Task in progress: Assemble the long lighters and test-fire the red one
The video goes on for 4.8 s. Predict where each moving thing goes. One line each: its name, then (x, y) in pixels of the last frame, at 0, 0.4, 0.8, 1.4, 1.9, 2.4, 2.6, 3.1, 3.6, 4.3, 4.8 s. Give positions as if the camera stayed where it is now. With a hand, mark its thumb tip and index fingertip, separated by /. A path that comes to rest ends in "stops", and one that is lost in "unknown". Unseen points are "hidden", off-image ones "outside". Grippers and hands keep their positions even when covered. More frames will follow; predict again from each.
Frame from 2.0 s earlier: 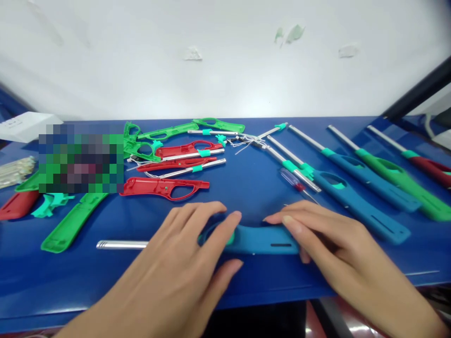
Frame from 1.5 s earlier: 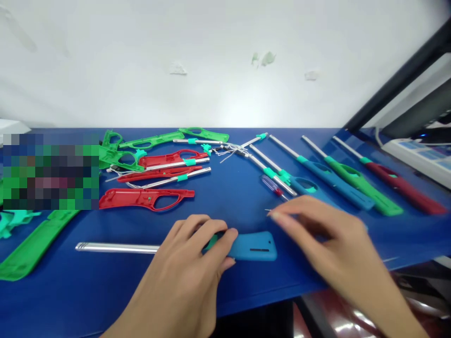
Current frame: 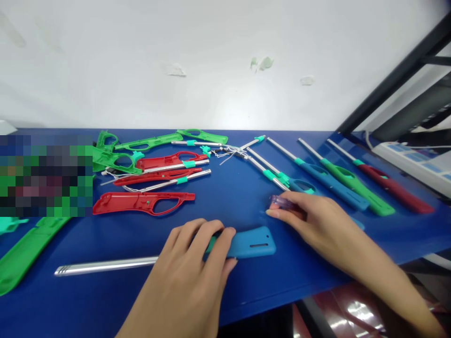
screwdriver with purple and red handle: (295, 209) (309, 216) (308, 220) (308, 228) (300, 223) (297, 224) (297, 223) (296, 226) (292, 230) (298, 233) (298, 231)
right hand: (266, 207)/(270, 210) (275, 212)/(282, 227) (267, 224)/(279, 234) (273, 228)/(280, 239) (272, 223)/(277, 227) (271, 225)/(277, 226) (270, 224)/(276, 227) (271, 227)/(276, 232) (273, 231)/(270, 234) (272, 232)/(274, 235) (265, 230)/(271, 230)

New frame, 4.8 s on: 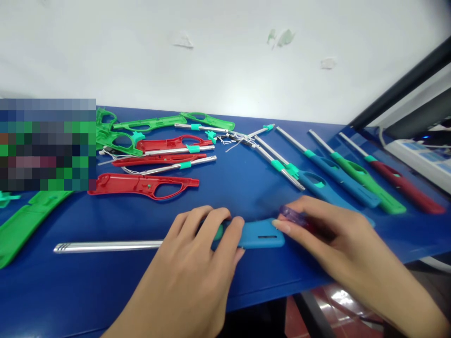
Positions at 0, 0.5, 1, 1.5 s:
screwdriver with purple and red handle: (309, 223) (308, 225) (306, 229) (313, 233)
right hand: (273, 221)/(278, 221) (280, 225)/(284, 225) (276, 222)/(281, 225) (285, 224)/(286, 229)

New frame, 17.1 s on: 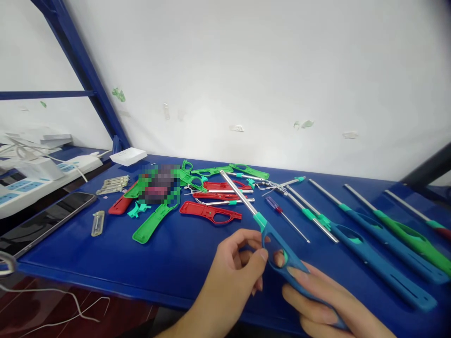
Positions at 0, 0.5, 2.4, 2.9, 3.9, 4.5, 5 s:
blue long lighter: (279, 252) (270, 260) (371, 226) stops
red lighter shell half: (210, 213) (210, 213) (210, 213) (210, 213) (248, 254) (280, 275) (248, 230)
left hand: (278, 249)/(268, 246) (259, 224)/(258, 228) unknown
right hand: (302, 272)/(284, 280) (298, 287)/(262, 273) (403, 241)/(391, 234) (265, 221)/(256, 212) (280, 222)/(267, 218) (278, 223)/(264, 219) (256, 213)/(248, 209)

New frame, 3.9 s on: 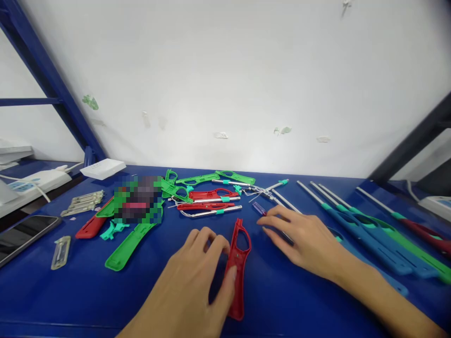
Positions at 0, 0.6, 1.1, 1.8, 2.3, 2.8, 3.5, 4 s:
red lighter shell half: (237, 268) (271, 285) (236, 240) (238, 246) (239, 247) (239, 246) (239, 246) (230, 246)
metal nozzle tube with teal collar and wires: (218, 212) (218, 212) (218, 212) (218, 212) (218, 212) (219, 211) (230, 182) (263, 188)
left hand: (225, 265)/(232, 263) (285, 335)/(286, 308) (257, 280)/(255, 244) (254, 277)/(255, 248) (254, 278)/(254, 252) (252, 278)/(252, 251) (248, 273)/(251, 253) (205, 235)/(214, 210)
right hand: (268, 227)/(256, 224) (266, 229)/(253, 226) (245, 221)/(237, 217) (231, 221)/(229, 205) (234, 215)/(234, 206) (239, 203)/(237, 203) (245, 177)/(248, 183) (264, 164)/(257, 165)

